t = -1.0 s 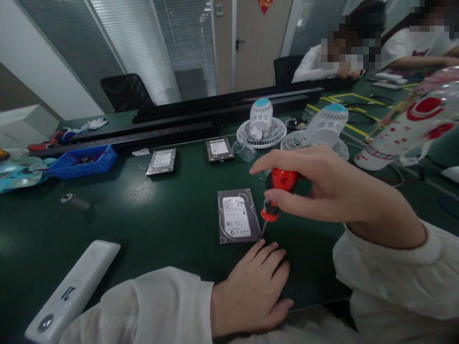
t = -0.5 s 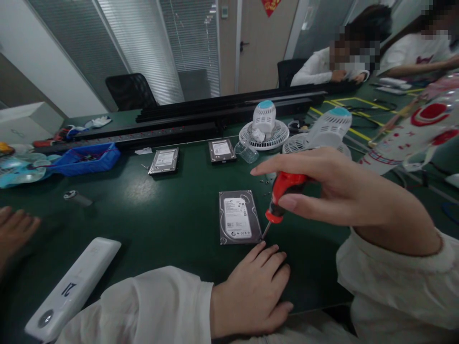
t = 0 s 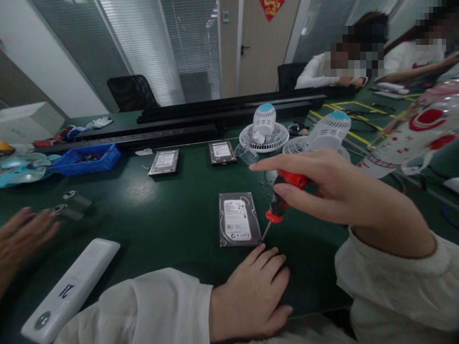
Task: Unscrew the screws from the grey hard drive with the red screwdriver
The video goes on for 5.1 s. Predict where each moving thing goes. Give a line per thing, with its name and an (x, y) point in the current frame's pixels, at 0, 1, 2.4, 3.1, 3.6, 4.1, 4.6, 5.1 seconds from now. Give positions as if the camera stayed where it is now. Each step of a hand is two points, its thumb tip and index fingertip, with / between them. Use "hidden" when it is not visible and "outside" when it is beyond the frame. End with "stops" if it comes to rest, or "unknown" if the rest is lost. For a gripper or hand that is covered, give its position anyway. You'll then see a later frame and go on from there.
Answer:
right hand: (275, 187)/(251, 169) (269, 206)/(262, 185) (282, 204)/(258, 184) (276, 205)/(266, 192) (273, 202)/(265, 188) (278, 202)/(261, 190) (275, 208)/(264, 192) (277, 203)/(250, 185)

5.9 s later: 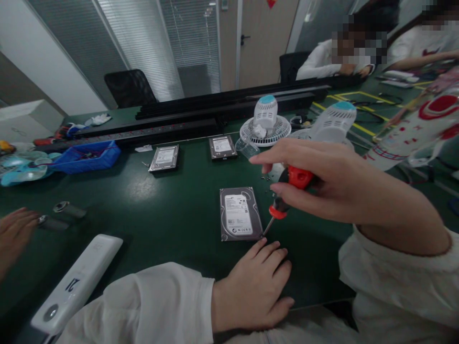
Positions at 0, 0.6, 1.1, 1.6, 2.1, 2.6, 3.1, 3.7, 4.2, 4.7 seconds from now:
red and black screwdriver: (285, 194) (284, 196) (279, 197) (280, 196) (279, 197) (282, 199) (279, 198) (285, 198) (297, 195) (320, 186)
right hand: (278, 191)/(248, 170) (282, 204)/(256, 173) (277, 202)/(252, 188) (275, 204)/(246, 179) (270, 209)/(249, 177) (276, 207)/(261, 181) (278, 205)/(269, 193) (284, 198)/(256, 181) (284, 192)/(280, 181) (314, 188)/(318, 183)

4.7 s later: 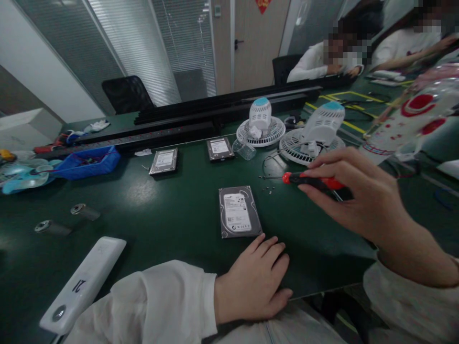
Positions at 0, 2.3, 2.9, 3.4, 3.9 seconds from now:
red and black screwdriver: (310, 181) (294, 215) stops
left hand: (294, 294)/(288, 256) (256, 232)/(258, 230) (256, 232)/(257, 232) (261, 233)/(258, 233) (282, 240)/(277, 249)

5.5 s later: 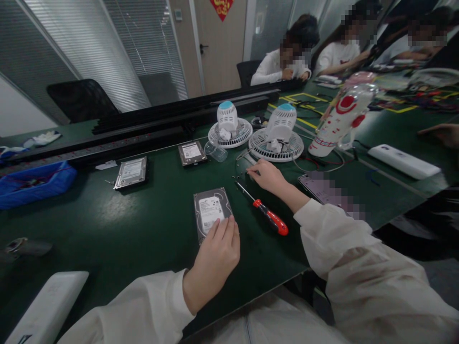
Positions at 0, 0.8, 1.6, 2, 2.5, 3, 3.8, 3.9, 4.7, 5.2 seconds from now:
red and black screwdriver: (263, 209) (265, 202) (260, 177) (259, 172) (244, 156) (242, 168) (240, 167) (240, 166) (220, 167) (219, 166)
left hand: (230, 236)/(237, 223) (233, 238)/(239, 221) (232, 235)/(239, 218) (233, 233)/(239, 213) stops
right hand: (249, 172)/(248, 170) (268, 207)/(278, 202) (268, 175)/(267, 148) (253, 179)/(263, 145) (247, 153)/(255, 130) (246, 168)/(248, 145) (245, 167)/(247, 145) (244, 167)/(245, 145) (212, 154)/(212, 150) (212, 158)/(198, 148)

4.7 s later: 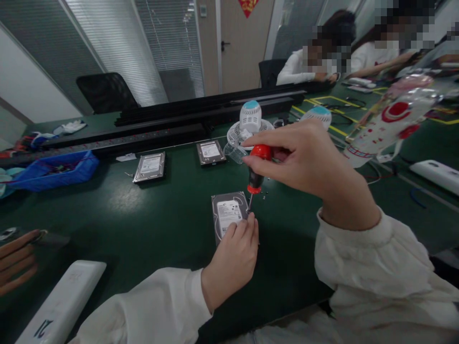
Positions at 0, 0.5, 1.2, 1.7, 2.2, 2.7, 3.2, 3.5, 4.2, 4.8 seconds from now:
right hand: (245, 159)/(242, 154) (245, 163)/(228, 151) (245, 163)/(227, 144) (244, 155)/(234, 137) (247, 159)/(227, 133) (243, 157)/(234, 142) (251, 160)/(234, 143) (248, 161)/(233, 134) (251, 159)/(227, 136) (249, 160)/(228, 137)

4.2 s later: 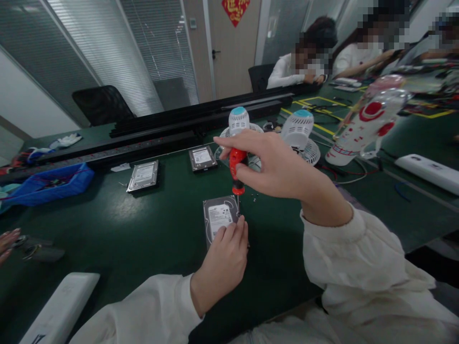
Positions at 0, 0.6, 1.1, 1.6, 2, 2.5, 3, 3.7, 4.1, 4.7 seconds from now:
right hand: (231, 165)/(208, 145) (230, 166)/(209, 145) (235, 166)/(225, 160) (230, 158)/(210, 149) (226, 161)/(210, 147) (235, 170)/(225, 152) (233, 165)/(222, 165) (223, 165)/(218, 146) (230, 165)/(221, 148) (231, 163)/(221, 154)

